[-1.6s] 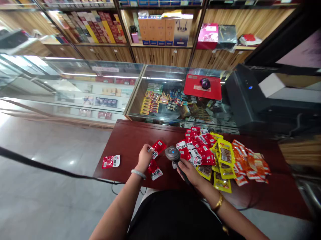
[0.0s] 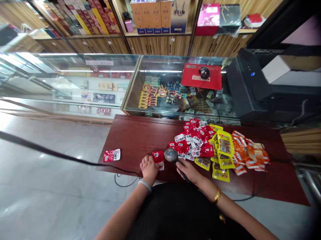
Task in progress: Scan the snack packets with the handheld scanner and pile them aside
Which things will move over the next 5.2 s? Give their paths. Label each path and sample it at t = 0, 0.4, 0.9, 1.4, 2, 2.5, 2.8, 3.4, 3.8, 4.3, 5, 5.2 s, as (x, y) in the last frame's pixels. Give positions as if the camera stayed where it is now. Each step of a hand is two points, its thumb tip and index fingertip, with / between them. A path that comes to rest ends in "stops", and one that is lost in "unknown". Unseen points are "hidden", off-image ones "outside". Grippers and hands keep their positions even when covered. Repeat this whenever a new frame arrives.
handheld barcode scanner: (174, 159) (181, 156) (191, 155) (201, 152) (174, 152) (142, 159) (144, 159) (174, 153) (194, 154) (209, 156) (195, 157) (195, 156)
red and white snack packet: (159, 159) (168, 150) (171, 149) (175, 142) (175, 144) (175, 144) (175, 144) (175, 144) (175, 144) (175, 144) (175, 144) (174, 146)
red and white snack packet: (112, 155) (112, 155) (112, 155) (112, 155) (112, 155) (112, 155) (121, 152) (169, 139) (182, 140) (195, 139) (185, 139) (185, 139)
left hand: (159, 163)/(153, 159) (167, 153)/(163, 151) (173, 151)/(168, 149) (186, 148)/(182, 145) (150, 145)/(147, 145) (111, 155)/(101, 161) (120, 152)/(113, 154) (170, 143)/(168, 141) (183, 145)/(181, 140) (196, 140)/(194, 136) (174, 142)/(171, 138) (171, 143)/(170, 140)
right hand: (175, 162)/(175, 165) (185, 162)/(182, 162) (194, 161)/(190, 163) (205, 159)/(200, 161) (175, 157)/(175, 160) (143, 164)/(146, 165) (144, 164)/(147, 164) (177, 159)/(176, 162) (198, 161)/(193, 162) (213, 162)/(208, 165) (200, 162)/(195, 163) (199, 161)/(193, 161)

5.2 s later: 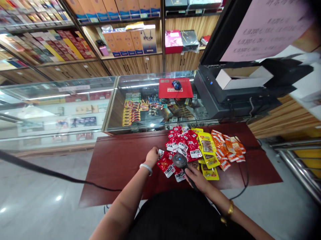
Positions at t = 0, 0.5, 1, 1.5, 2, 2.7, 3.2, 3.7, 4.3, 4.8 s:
handheld barcode scanner: (182, 164) (151, 162) (136, 168) (149, 165) (163, 164) (134, 177) (133, 174) (133, 173) (136, 171) (129, 172)
red and white snack packet: (163, 158) (140, 158) (122, 160) (114, 155) stops
red and white snack packet: (168, 168) (168, 168) (168, 168) (168, 168) (163, 161) (138, 160) (133, 166) (137, 164) (136, 163) (129, 157)
left hand: (160, 155)/(158, 152) (135, 160)/(135, 160) (116, 164)/(116, 165) (137, 164)/(134, 161) (155, 168)/(154, 162) (122, 166)/(125, 169) (127, 171)/(127, 165) (134, 172)/(133, 171) (124, 170)/(130, 172) (118, 165)/(122, 166)
right hand: (185, 168)/(181, 169) (153, 167)/(154, 168) (137, 173)/(141, 173) (151, 169)/(154, 172) (164, 169)/(167, 172) (134, 183)/(141, 182) (134, 181)/(138, 179) (135, 176)/(141, 178) (137, 175)/(143, 177) (129, 177)/(135, 176)

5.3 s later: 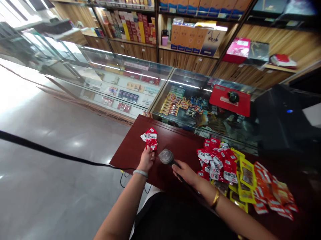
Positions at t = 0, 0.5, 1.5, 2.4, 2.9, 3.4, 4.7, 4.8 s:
handheld barcode scanner: (169, 159) (198, 166) (200, 166) (190, 161) (182, 156) (172, 159) (236, 174) (232, 171)
red and white snack packet: hidden hidden (188, 157) (179, 152) (173, 152) (150, 149) (160, 146) (160, 146)
left hand: (148, 144)/(150, 146) (181, 157)/(181, 156) (179, 150)/(179, 152) (177, 156)/(173, 147) (170, 156)/(169, 158) (150, 152)/(149, 154) (216, 158)/(212, 158) (209, 157)/(206, 158)
right hand: (172, 165)/(170, 165) (203, 172)/(199, 175) (204, 173)/(199, 174) (193, 166)/(190, 168) (184, 162)/(181, 163) (175, 166)/(173, 164) (241, 181)/(233, 184) (237, 178)/(229, 181)

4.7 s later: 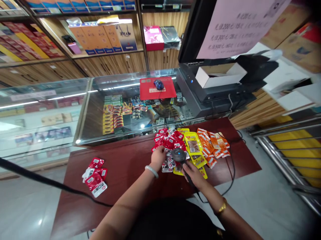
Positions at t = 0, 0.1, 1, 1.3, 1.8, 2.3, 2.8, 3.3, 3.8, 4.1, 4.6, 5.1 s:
handheld barcode scanner: (180, 159) (175, 159) (137, 180) (121, 189) (176, 166) (196, 165) (182, 163) (132, 177) (127, 177) (160, 167) (178, 160) (144, 170)
red and white snack packet: (167, 154) (163, 157) (99, 194) (100, 193) (103, 193) stops
red and white snack packet: hidden hidden hidden hidden hidden (179, 157) (168, 160) (125, 173) (107, 169) stops
red and white snack packet: hidden hidden hidden hidden hidden hidden hidden hidden hidden hidden (161, 142) (135, 153)
left hand: (167, 151)/(165, 153) (160, 155)/(159, 157) (94, 201)/(100, 202) (101, 202)/(91, 201) (161, 163)/(163, 163) (181, 151)/(179, 153) (168, 157)/(168, 160) (118, 173)/(118, 178) (120, 171)/(120, 168) (155, 160)/(156, 157) (163, 146)/(162, 148) (128, 161)/(127, 165)

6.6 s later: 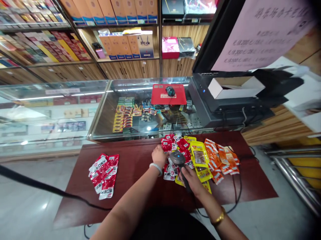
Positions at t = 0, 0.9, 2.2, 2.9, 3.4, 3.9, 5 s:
handheld barcode scanner: (179, 161) (125, 174) (165, 166) (152, 169) (111, 190) (104, 197) (181, 161)
red and white snack packet: (167, 155) (123, 174) (105, 184) (105, 184) hidden hidden hidden
red and white snack packet: hidden hidden (161, 153) (146, 164) (110, 189) (97, 192) (94, 192)
left hand: (168, 152)/(162, 149) (127, 177)/(123, 174) (156, 157)/(157, 155) (146, 169)/(142, 166) (111, 191)/(106, 192) (90, 199)/(87, 200) (172, 146)/(164, 146)
right hand: (181, 167)/(182, 174) (126, 179)/(130, 182) (166, 172)/(166, 175) (153, 175)/(155, 178) (112, 197)/(119, 195) (102, 206)/(110, 200) (183, 166)/(182, 172)

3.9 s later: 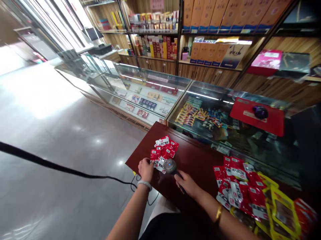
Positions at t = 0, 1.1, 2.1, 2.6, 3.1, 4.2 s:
handheld barcode scanner: (172, 169) (265, 195) (252, 189) (221, 173) (183, 165) (206, 178)
red and white snack packet: hidden (238, 162) (234, 164) (207, 163) (175, 166) (165, 164)
left hand: (153, 160)/(149, 159) (242, 169)/(228, 162) (230, 169)/(226, 170) (201, 165)/(200, 167) (171, 167)/(170, 171) (189, 168)/(189, 166)
right hand: (174, 174)/(172, 173) (272, 204)/(260, 208) (260, 199)/(249, 202) (226, 181)/(221, 186) (186, 171)/(184, 174) (211, 186)/(204, 185)

